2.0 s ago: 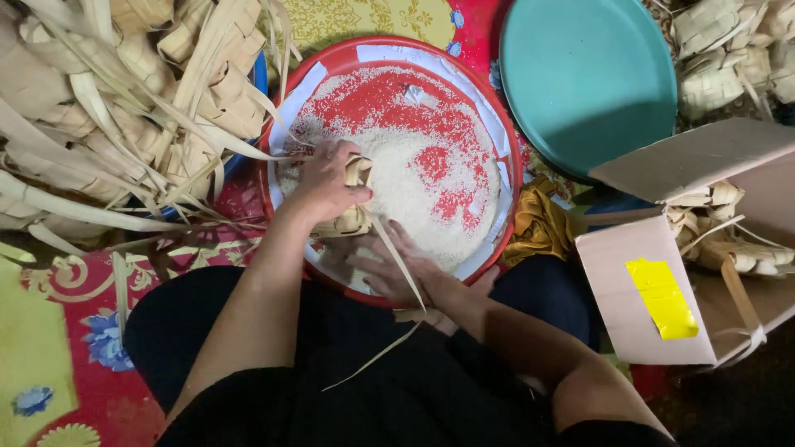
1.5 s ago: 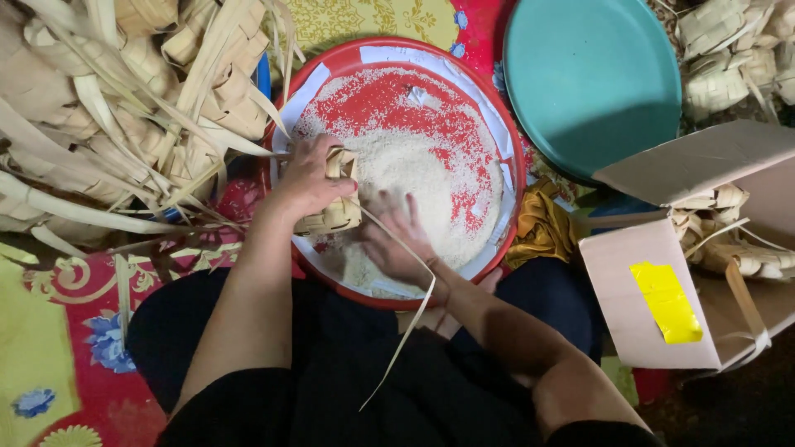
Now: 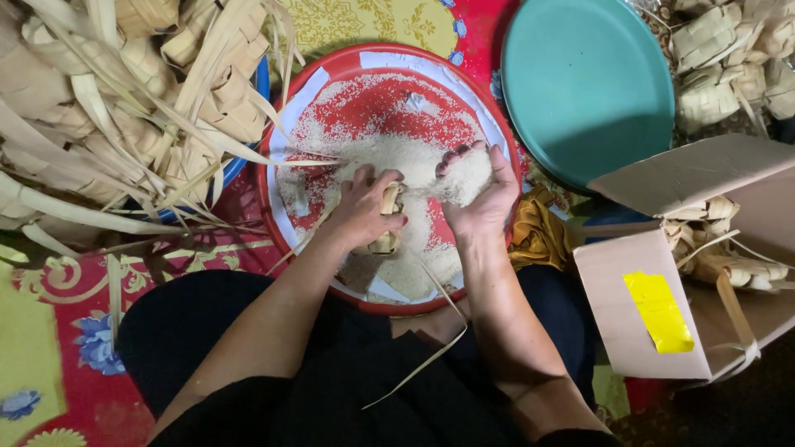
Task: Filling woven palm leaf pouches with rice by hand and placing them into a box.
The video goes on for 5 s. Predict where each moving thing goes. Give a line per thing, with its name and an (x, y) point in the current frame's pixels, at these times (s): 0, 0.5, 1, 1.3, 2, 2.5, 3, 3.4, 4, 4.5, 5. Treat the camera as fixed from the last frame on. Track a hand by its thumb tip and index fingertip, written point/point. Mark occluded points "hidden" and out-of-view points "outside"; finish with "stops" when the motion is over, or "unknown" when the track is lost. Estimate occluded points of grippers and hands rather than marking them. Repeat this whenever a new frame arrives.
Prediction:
left hand: (405, 217)/(397, 181) (401, 219)/(393, 183) (400, 219)/(392, 182) (404, 212)/(393, 178) (407, 226)/(397, 187) (409, 227)/(398, 187) (391, 208)/(378, 173) (404, 222)/(394, 184) (408, 228)/(390, 189) (406, 234)/(388, 189) (406, 235)/(386, 187)
right hand: (496, 147)/(479, 143) (511, 145)/(490, 148) (489, 157)/(461, 143) (417, 192)/(404, 177) (507, 150)/(487, 154) (503, 157)/(475, 167) (420, 167)/(425, 143) (439, 176)/(424, 171) (507, 145)/(481, 155) (440, 178)/(434, 181) (434, 179)/(424, 190)

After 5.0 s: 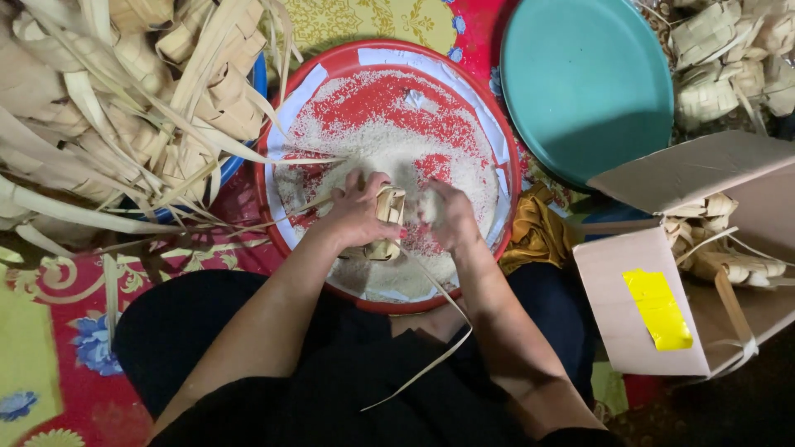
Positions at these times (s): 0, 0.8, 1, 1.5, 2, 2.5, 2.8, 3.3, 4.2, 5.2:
woven palm leaf pouch: (385, 226) (378, 223) (368, 223) (371, 227) (371, 228) (365, 230) (365, 222) (389, 199) (398, 193) (395, 201)
left hand: (403, 233)/(383, 185) (392, 231)/(377, 186) (388, 232)/(378, 181) (392, 234)/(382, 186) (389, 232)/(380, 185) (394, 239)/(375, 183) (380, 245)/(354, 180) (385, 232)/(379, 163) (398, 209)/(395, 174) (381, 215)/(376, 203)
right hand: (431, 176)/(421, 188) (390, 280)/(411, 223) (367, 295)/(378, 241) (399, 216)/(397, 203) (401, 239)/(407, 192) (399, 220)/(396, 199) (366, 243)/(390, 221) (387, 229)/(399, 175) (396, 219)/(408, 172) (406, 186)/(393, 172)

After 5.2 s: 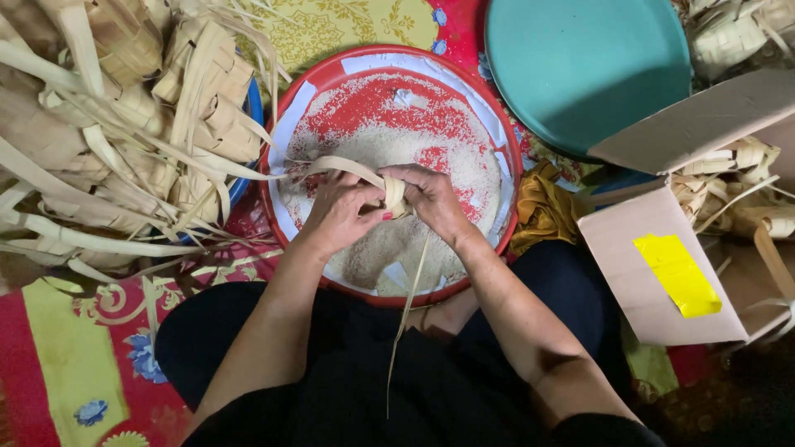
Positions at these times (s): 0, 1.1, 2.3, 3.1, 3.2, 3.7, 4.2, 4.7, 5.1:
woven palm leaf pouch: (389, 197) (401, 235) (398, 229) (400, 229) (398, 228) (406, 229) (410, 232) (398, 225) (396, 228)
left hand: (380, 212)/(374, 202) (399, 241)/(391, 221) (422, 251)/(401, 202) (415, 231)/(400, 207) (422, 236)/(403, 206) (410, 227)/(405, 203) (407, 226)/(403, 202) (410, 234)/(403, 205) (388, 209)/(395, 197)
right hand: (395, 182)/(380, 170) (397, 218)/(401, 209) (411, 221)/(403, 213) (421, 230)/(408, 230) (422, 229)/(412, 231) (423, 232)/(420, 215) (410, 224)/(409, 213) (417, 235)/(411, 231) (426, 240)/(419, 235)

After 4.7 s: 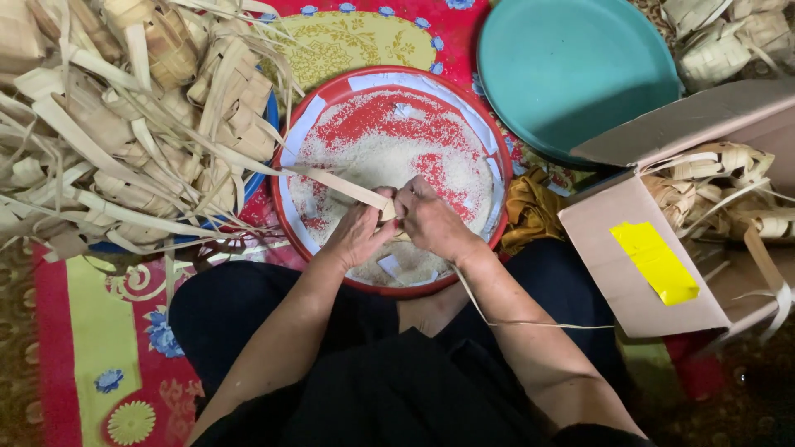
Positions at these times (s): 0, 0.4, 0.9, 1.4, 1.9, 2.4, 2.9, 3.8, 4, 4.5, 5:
woven palm leaf pouch: (389, 214) (388, 217) (385, 215) (381, 220) (393, 211) (395, 214) (402, 212) (401, 201) (399, 199) (379, 203) (389, 214)
left hand: (399, 223)/(394, 197) (379, 198)/(387, 189) (392, 201)/(392, 187) (385, 191)/(383, 184) (354, 180)/(364, 151) (421, 227)/(395, 169) (423, 233)/(405, 179) (417, 224)/(393, 156) (401, 250)/(386, 159) (383, 193)/(372, 180) (375, 179)/(383, 183)
right hand: (404, 222)/(399, 218) (415, 230)/(409, 226) (394, 233)/(395, 215) (385, 244)/(379, 211) (409, 202)/(412, 175) (401, 213)/(386, 207) (414, 197)/(388, 197) (413, 184)/(388, 193) (413, 172)/(407, 161) (389, 218)/(376, 179) (386, 191)/(379, 189)

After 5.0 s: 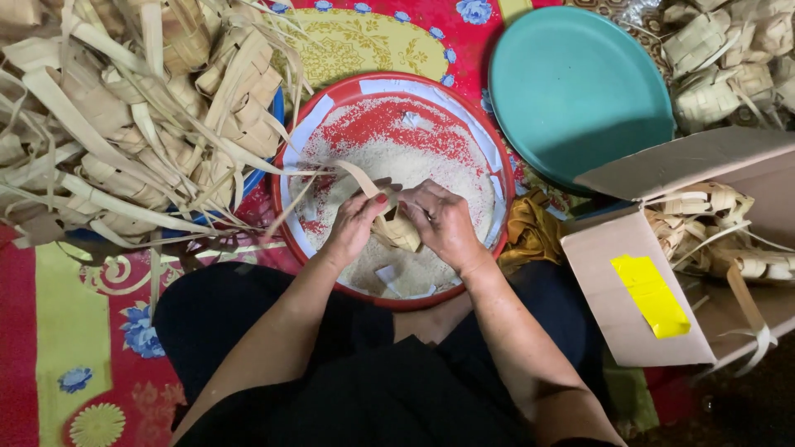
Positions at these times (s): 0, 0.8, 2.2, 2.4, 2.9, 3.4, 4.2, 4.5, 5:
woven palm leaf pouch: (396, 225) (406, 230) (386, 220) (386, 221) (394, 223) (405, 222) (394, 235) (387, 226) outside
left hand: (386, 188)/(389, 191) (416, 238)/(405, 207) (380, 205)/(370, 210) (390, 216)/(371, 217) (384, 208)/(381, 179) (410, 239)/(404, 211) (404, 204)/(413, 201) (356, 171)/(348, 140) (327, 147)/(333, 137)
right hand: (398, 202)/(391, 200) (395, 187)/(394, 189) (395, 212)/(387, 182) (394, 212)/(387, 182) (412, 214)/(401, 196) (412, 199)/(420, 186) (394, 224)/(392, 172) (378, 197)/(384, 202) outside

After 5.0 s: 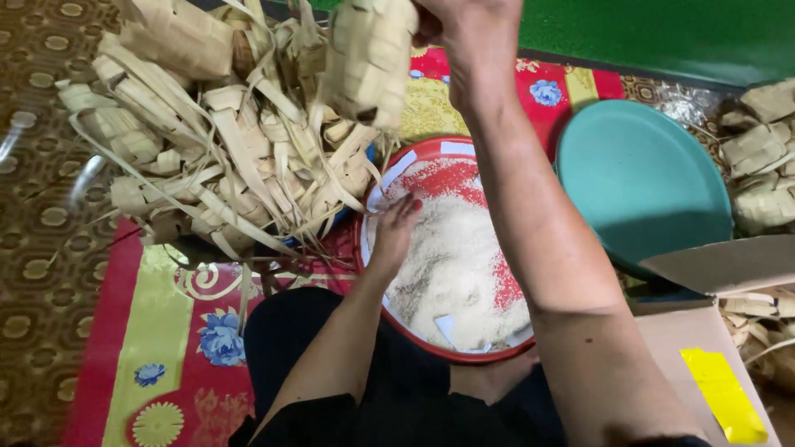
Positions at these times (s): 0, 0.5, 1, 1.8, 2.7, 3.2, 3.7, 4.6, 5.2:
woven palm leaf pouch: (369, 56) (290, 16) (280, 60) (236, 55) (258, 57) (258, 57) hidden hidden hidden
left hand: (420, 199)/(419, 189) (439, 204)/(436, 185) (428, 196)/(416, 178) (255, 20)/outside (67, 88)/(28, 3) (439, 257)/(445, 248) (421, 250)/(429, 234) (434, 245)/(439, 235) (446, 250)/(451, 242)
right hand: outside/(451, 13) outside outside/(289, 18) (388, 156)/(378, 140) (498, 290)/(486, 280) (496, 312)/(491, 299) outside (765, 310)/(778, 280) (786, 324)/(780, 301)

